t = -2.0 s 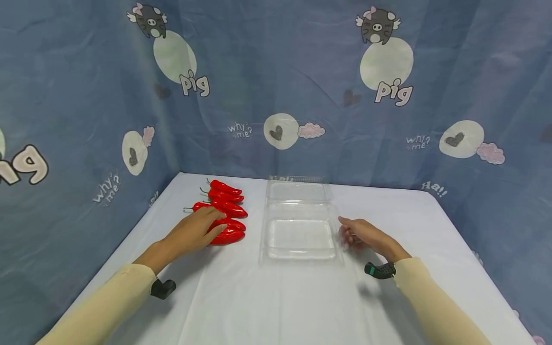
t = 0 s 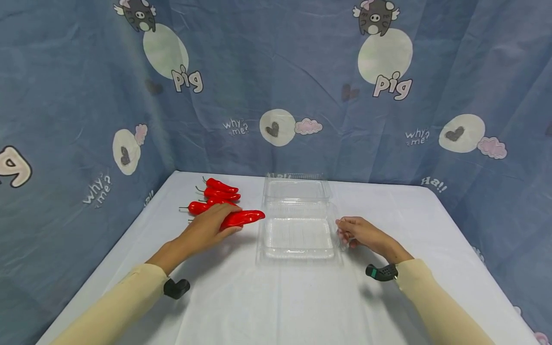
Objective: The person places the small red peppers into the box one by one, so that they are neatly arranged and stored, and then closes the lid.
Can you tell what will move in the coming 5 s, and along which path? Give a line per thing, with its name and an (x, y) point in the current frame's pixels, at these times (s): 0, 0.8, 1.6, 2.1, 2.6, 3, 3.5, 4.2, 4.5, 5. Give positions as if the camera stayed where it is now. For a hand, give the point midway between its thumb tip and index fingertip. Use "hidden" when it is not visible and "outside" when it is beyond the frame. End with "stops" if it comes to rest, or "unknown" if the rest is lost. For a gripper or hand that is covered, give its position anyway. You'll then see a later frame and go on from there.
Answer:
small red pepper: (241, 219) (275, 213) (297, 210) (305, 214) (306, 221) (307, 222) (305, 227) stops
left hand: (233, 220) (267, 215) (289, 212) (298, 216) (296, 224) (297, 225) (296, 221) (276, 208) (262, 206) (240, 209)

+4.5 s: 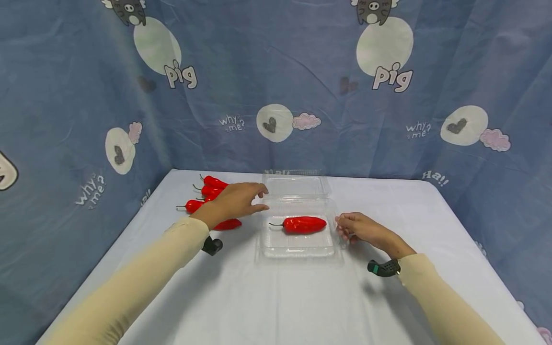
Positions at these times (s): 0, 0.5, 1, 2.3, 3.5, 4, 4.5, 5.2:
small red pepper: (221, 224) (221, 224) (221, 224) (217, 224) (223, 216) (231, 213) (244, 209) (270, 211)
left hand: (260, 204) (238, 208) (220, 218) (217, 228) (222, 218) (230, 216) (244, 213) (268, 215)

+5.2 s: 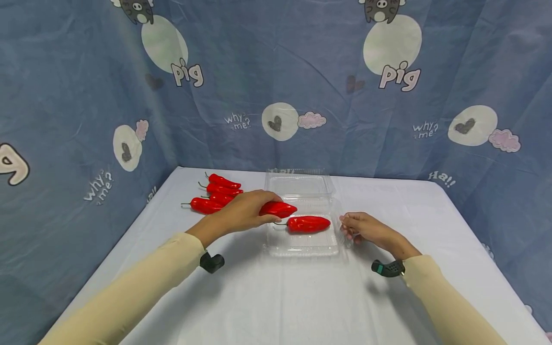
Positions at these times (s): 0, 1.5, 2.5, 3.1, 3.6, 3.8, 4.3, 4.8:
small red pepper: (275, 210) (312, 226) (307, 227) stops
left hand: (272, 214) (309, 228) (305, 230) (303, 229) (301, 224) (298, 220) (285, 208) (257, 198)

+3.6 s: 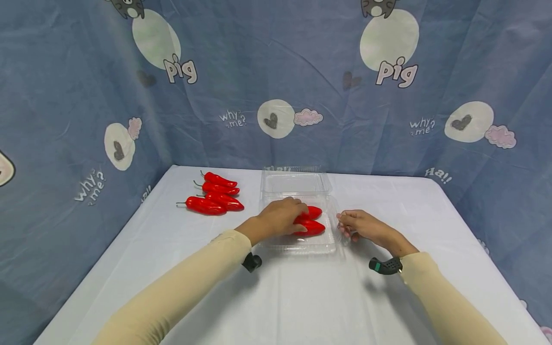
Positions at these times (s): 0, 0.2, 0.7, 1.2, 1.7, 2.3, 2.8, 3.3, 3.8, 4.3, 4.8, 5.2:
small red pepper: (206, 206) (206, 206) (206, 206) (206, 206) (206, 206) (206, 206) (205, 207) (203, 208) (203, 210) (201, 209) (205, 208) (220, 207)
left hand: (298, 222) (294, 218) (282, 207) (253, 196) (228, 197) (210, 202) (205, 205) (204, 210) (205, 213) (205, 210) (211, 210) (225, 208)

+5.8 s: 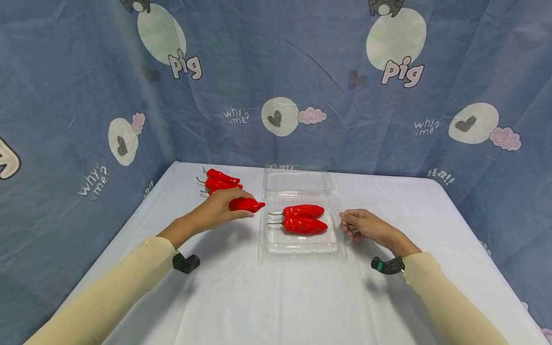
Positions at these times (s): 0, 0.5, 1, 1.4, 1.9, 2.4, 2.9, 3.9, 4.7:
small red pepper: (243, 205) (260, 209) (275, 211) (291, 215) (302, 224) (311, 228) (312, 231) (312, 234) (308, 234)
left hand: (245, 209) (262, 214) (278, 217) (293, 221) (302, 228) (310, 231) (313, 233) (308, 238) (287, 215)

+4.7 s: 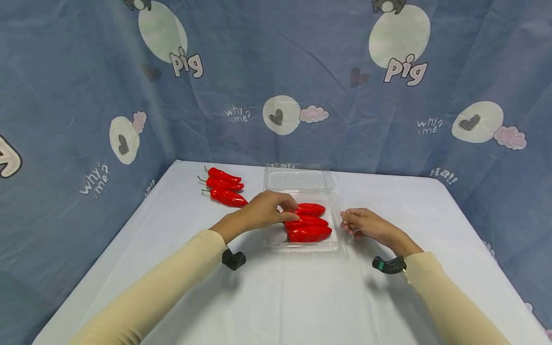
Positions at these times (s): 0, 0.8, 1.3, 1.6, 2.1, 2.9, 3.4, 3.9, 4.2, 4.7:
left hand: (288, 215) (247, 201) (233, 196) (230, 193) (229, 199) (224, 205) (222, 203) (223, 202) (226, 202) (232, 200)

